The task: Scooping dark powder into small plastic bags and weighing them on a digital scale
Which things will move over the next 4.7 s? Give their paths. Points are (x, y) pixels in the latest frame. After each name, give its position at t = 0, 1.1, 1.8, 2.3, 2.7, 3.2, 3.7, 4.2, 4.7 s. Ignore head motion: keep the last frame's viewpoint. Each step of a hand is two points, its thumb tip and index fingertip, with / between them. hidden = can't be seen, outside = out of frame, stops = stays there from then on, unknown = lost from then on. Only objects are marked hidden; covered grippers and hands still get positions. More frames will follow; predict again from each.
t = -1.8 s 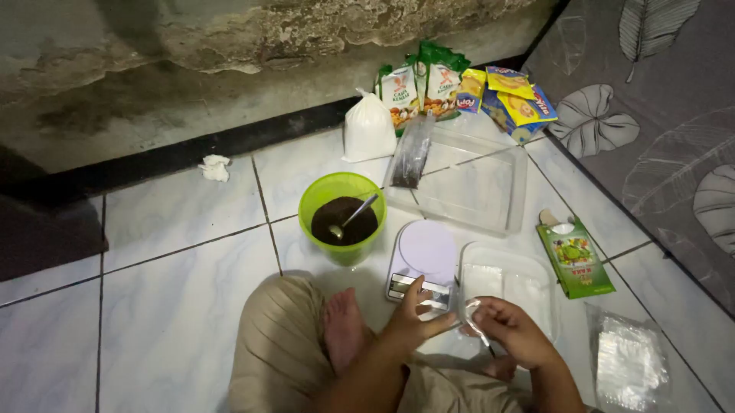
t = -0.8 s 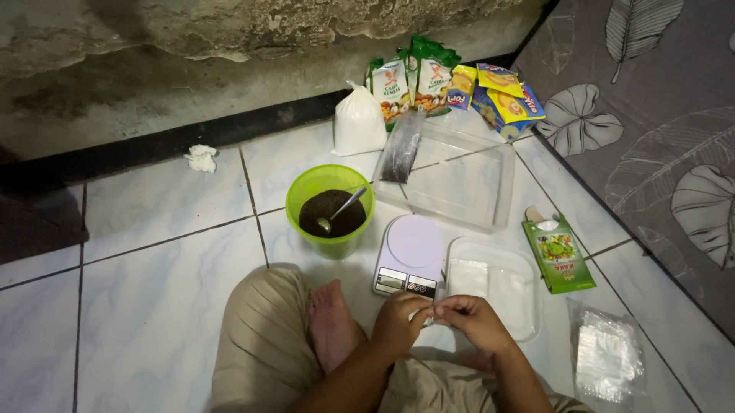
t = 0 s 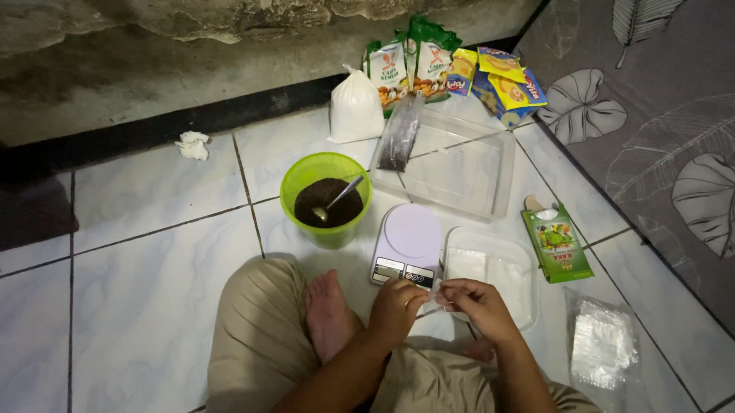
left hand: (427, 296)/(428, 295) (416, 270)/(416, 275) (423, 287)/(412, 268) (434, 302)/(438, 300) (429, 299)/(440, 302) (428, 291)/(430, 288) (437, 303)/(438, 297) (437, 302)/(438, 299) (431, 294)/(428, 294)
right hand: (448, 292)/(439, 286) (453, 291)/(459, 291) (446, 298)/(451, 293) (435, 305)/(443, 298) (438, 312)/(441, 297) (445, 298)/(445, 293) (438, 304)/(441, 298) (438, 301)/(440, 295) (457, 286)/(454, 279)

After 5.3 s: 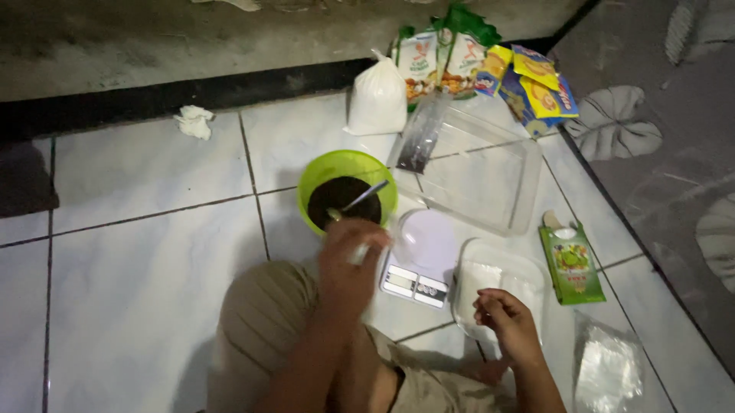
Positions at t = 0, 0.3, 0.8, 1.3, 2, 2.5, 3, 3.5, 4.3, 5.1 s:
small clear plastic bag: (385, 243) (298, 182) (315, 194) (325, 191) (302, 190) (297, 186) (292, 184) (293, 186) (323, 188) (337, 187)
metal spoon: (357, 201) (357, 201) (357, 201) (357, 201) (357, 201) (352, 202) (348, 203) (343, 203) (384, 184) (379, 179)
left hand: (383, 235)/(386, 245) (280, 177)/(282, 178) (299, 194)/(305, 187) (329, 204)/(323, 201) (297, 193)/(298, 194) (279, 184)/(284, 185) (278, 180)/(280, 181) (276, 182)/(280, 183) (319, 191)/(314, 183) (330, 181)/(326, 188)
right hand: (485, 299)/(478, 295) (455, 241)/(456, 232) (313, 239)/(323, 165) (340, 209)/(339, 199) (366, 179)/(362, 168) (365, 200)/(368, 208) (336, 222)/(352, 208) (343, 203)/(346, 203) (395, 182)/(386, 191) (373, 182)/(372, 191)

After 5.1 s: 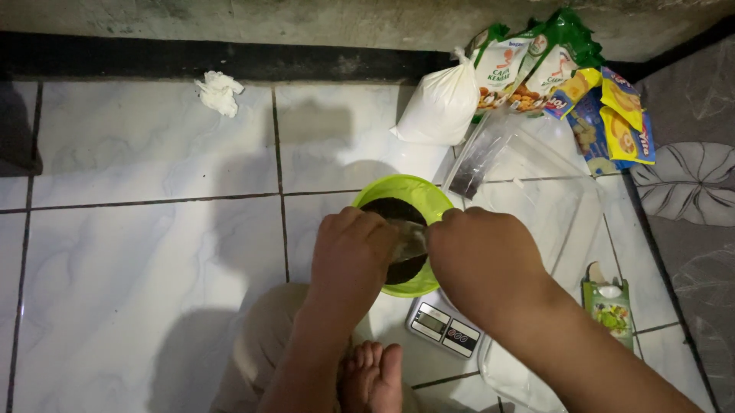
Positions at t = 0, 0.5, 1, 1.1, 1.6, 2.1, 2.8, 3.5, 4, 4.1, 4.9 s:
small clear plastic bag: (409, 241) (390, 236) (371, 239) (372, 239) (388, 242) (403, 243) (410, 239) (406, 243) (444, 343) (482, 390) outside
metal spoon: (450, 227) (445, 220) (432, 229) (430, 231) (418, 240) (473, 238) (423, 227) (413, 232) (407, 235) stops
left hand: (401, 233)/(394, 239) (369, 229)/(374, 230) (363, 232)/(372, 233) (364, 229)/(370, 232) (374, 233)/(378, 239) (395, 242)/(388, 241) (404, 234)/(403, 234) (395, 241)/(393, 240) (495, 350)/(465, 342) (481, 381)/(469, 347) outside
right hand: (462, 251)/(456, 260) (470, 229)/(464, 234) (383, 243)/(388, 252) (379, 252)/(379, 247) (425, 244)/(420, 237) (495, 244)/(481, 245) (466, 251)/(462, 261) (423, 249)/(411, 241) (486, 359)/(473, 298) (502, 380)/(489, 331) outside

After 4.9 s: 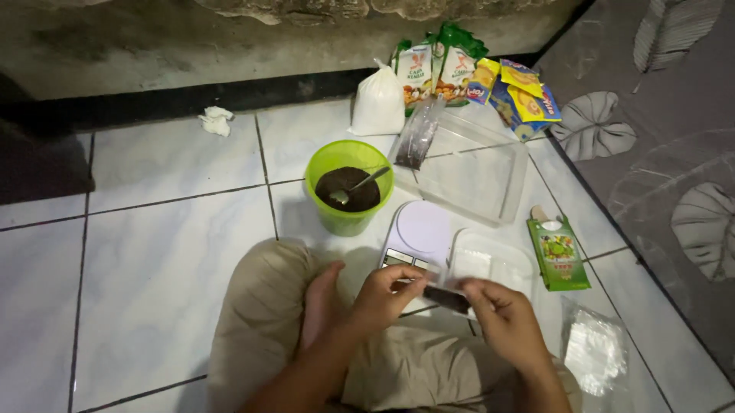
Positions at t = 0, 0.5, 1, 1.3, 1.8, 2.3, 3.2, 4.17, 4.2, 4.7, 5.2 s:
small clear plastic bag: (446, 293) (442, 280) (438, 274) (436, 231) (426, 232) (430, 232) (430, 234) (437, 266) (439, 269) (423, 251) (394, 207)
left hand: (423, 282)/(426, 281) (432, 295)/(438, 276) (419, 277)/(420, 271) (432, 326)/(426, 327) (427, 320)/(421, 315) (425, 321)/(414, 322) (428, 325)/(414, 323) (432, 279)/(420, 254) (433, 279)/(424, 254) (423, 258)/(417, 249) (387, 223)/(401, 222)
right hand: (468, 289)/(454, 289) (462, 273)/(446, 281) (455, 261)/(451, 269) (452, 226)/(446, 223) (450, 241)/(452, 232) (457, 237)/(466, 231) (456, 239)/(463, 235) (464, 254)/(470, 237) (463, 257)/(468, 239) (426, 224)/(411, 225) (391, 185)/(386, 191)

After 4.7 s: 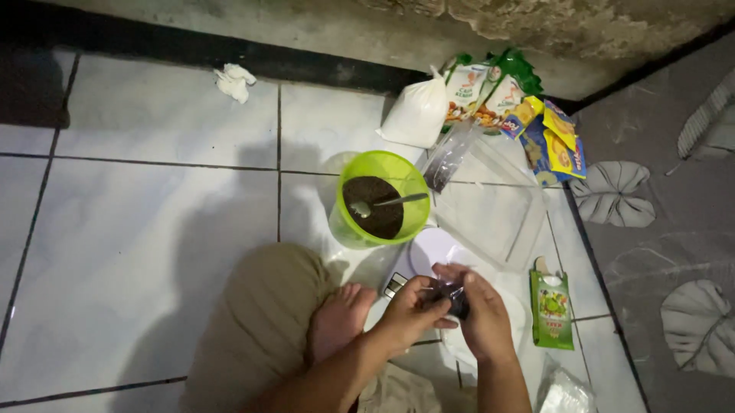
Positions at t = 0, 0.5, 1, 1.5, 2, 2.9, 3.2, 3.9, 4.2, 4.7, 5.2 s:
small clear plastic bag: (452, 297) (429, 240) (424, 234) (423, 233) (423, 232) (426, 233) (428, 236) (447, 303) (484, 321) (451, 261) (448, 259)
left hand: (448, 303)/(440, 288) (416, 255)/(429, 255) (414, 249)/(432, 257) (420, 253)/(433, 262) (423, 254)/(430, 265) (425, 254)/(434, 264) (423, 260)/(433, 258) (432, 290)/(441, 282) (424, 328)/(424, 321) unknown
right hand: (468, 274)/(447, 268) (435, 217)/(424, 220) (419, 214)/(412, 214) (419, 213)/(411, 213) (418, 211)/(411, 216) (420, 211)/(414, 213) (440, 217)/(424, 214) (486, 305)/(475, 294) (512, 319)/(497, 311) (473, 261)/(465, 255) (474, 272)/(476, 276)

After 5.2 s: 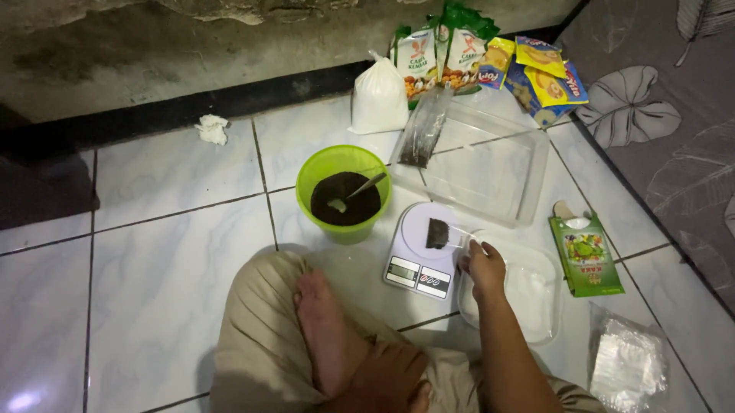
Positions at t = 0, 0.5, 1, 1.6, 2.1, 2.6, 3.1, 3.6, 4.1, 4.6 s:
small clear plastic bag: (444, 235) (447, 237) (447, 238) (446, 238) (460, 242) (427, 249) (388, 218) (384, 216) stops
right hand: (471, 241)/(480, 245) (477, 247)/(474, 249) (476, 247)/(474, 249) (467, 249)/(467, 253) (465, 245)/(460, 245) (437, 224)/(437, 225) (374, 192)/(366, 195) (369, 194)/(364, 194) (364, 193)/(359, 193) (356, 193)/(354, 194)

